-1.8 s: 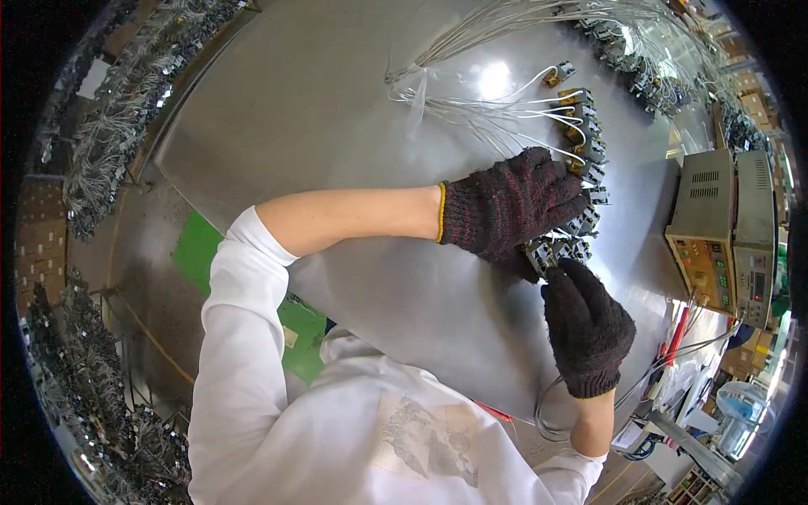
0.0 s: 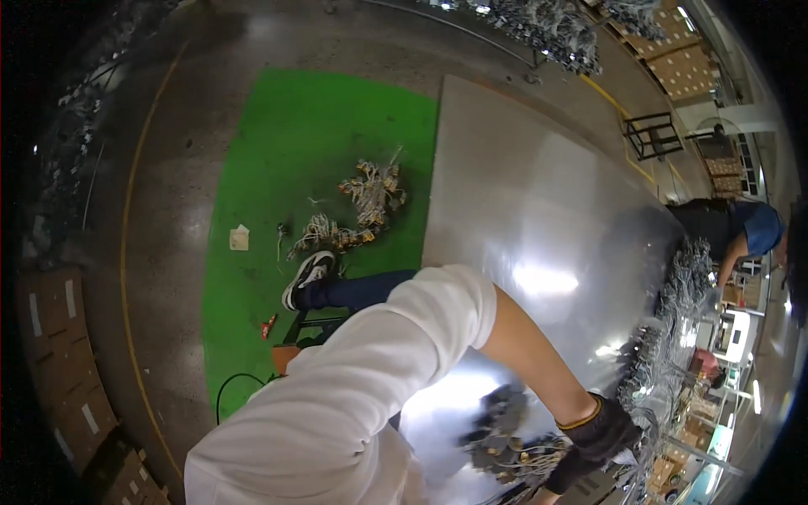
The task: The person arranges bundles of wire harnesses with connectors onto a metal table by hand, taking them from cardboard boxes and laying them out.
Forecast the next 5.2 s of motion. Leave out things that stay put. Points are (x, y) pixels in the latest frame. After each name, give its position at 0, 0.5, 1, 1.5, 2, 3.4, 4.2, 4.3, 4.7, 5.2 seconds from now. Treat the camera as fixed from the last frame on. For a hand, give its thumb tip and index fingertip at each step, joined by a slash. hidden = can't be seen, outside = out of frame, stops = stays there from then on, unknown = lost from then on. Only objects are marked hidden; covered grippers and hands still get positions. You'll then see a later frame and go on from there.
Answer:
bundle of white wires with connectors: (555, 454) (629, 416) (630, 407) stops
bundle of white wires with connectors: (375, 192) (375, 192) (375, 192) (375, 192) hidden (272, 155) (566, 370) (577, 384) (600, 407) (568, 388)
left hand: (621, 432)/(637, 423) (647, 412)/(649, 412) (485, 231)/(480, 225) (315, 184)/(318, 181) (307, 231)/(318, 222) (199, 42)/(197, 64) (632, 429)/(631, 414) (600, 448)/(607, 431) (586, 443)/(564, 434) (558, 384)/(553, 374)
right hand: (594, 439)/(603, 439) (568, 386)/(580, 372) (565, 358)/(576, 347) (557, 365)/(563, 352) (560, 342)/(568, 331) (538, 303)/(545, 290) (547, 357)/(571, 340) (547, 366)/(562, 353) (566, 380)/(582, 372) (526, 364)/(537, 355)

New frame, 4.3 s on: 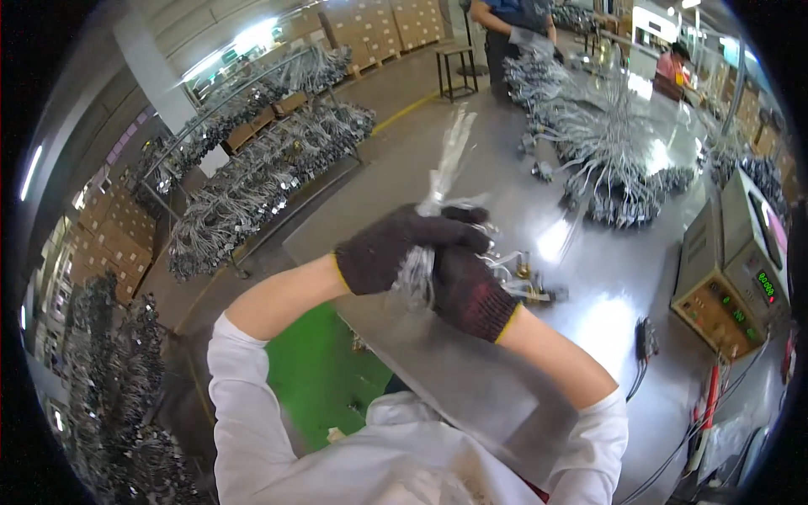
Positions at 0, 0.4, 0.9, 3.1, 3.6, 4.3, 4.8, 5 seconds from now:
bundle of white wires with connectors: (444, 250) (519, 222) (527, 249) (516, 264) (508, 268) (503, 273) (490, 268) (494, 267)
left hand: (462, 240)/(484, 225) (501, 250)/(499, 273) (498, 262)/(500, 263) (499, 210)/(501, 204) (500, 204)/(503, 203) (505, 208)/(509, 192) (471, 238)/(474, 205) (465, 266)/(482, 240)
right hand: (426, 272)/(418, 257) (497, 253)/(493, 235) (500, 285)/(497, 272) (573, 258)/(584, 214) (571, 272)/(574, 258) (584, 297)/(595, 264) (572, 284)/(584, 260) (568, 286)/(576, 263)

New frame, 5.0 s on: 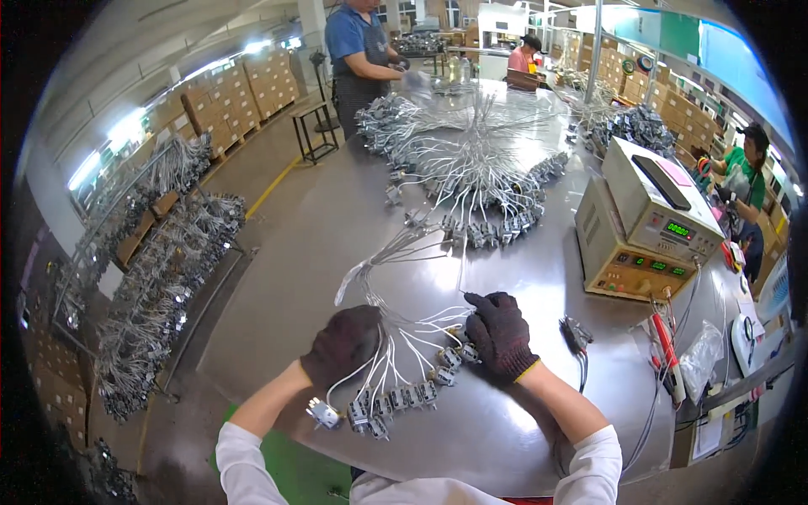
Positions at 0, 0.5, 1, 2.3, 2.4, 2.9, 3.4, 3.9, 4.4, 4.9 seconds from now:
bundle of white wires with connectors: (394, 335) (430, 342) (430, 345) stops
black test probe with cable: (576, 333) (576, 333) (581, 336) (538, 343) (537, 341) (540, 343) (537, 343) (531, 339) (521, 332) (517, 331)
left hand: (368, 341)/(374, 312) (440, 332)/(463, 312) (438, 335)/(461, 326) (437, 327)/(462, 324) stops
right hand: (472, 322)/(472, 297) (490, 323)/(494, 299) (584, 328)/(592, 309) (541, 350)/(542, 330) (540, 352)/(538, 332) (544, 353)/(542, 336) (543, 354)/(533, 337) (532, 352)/(529, 332) (524, 342)/(521, 327) (524, 340)/(520, 326)

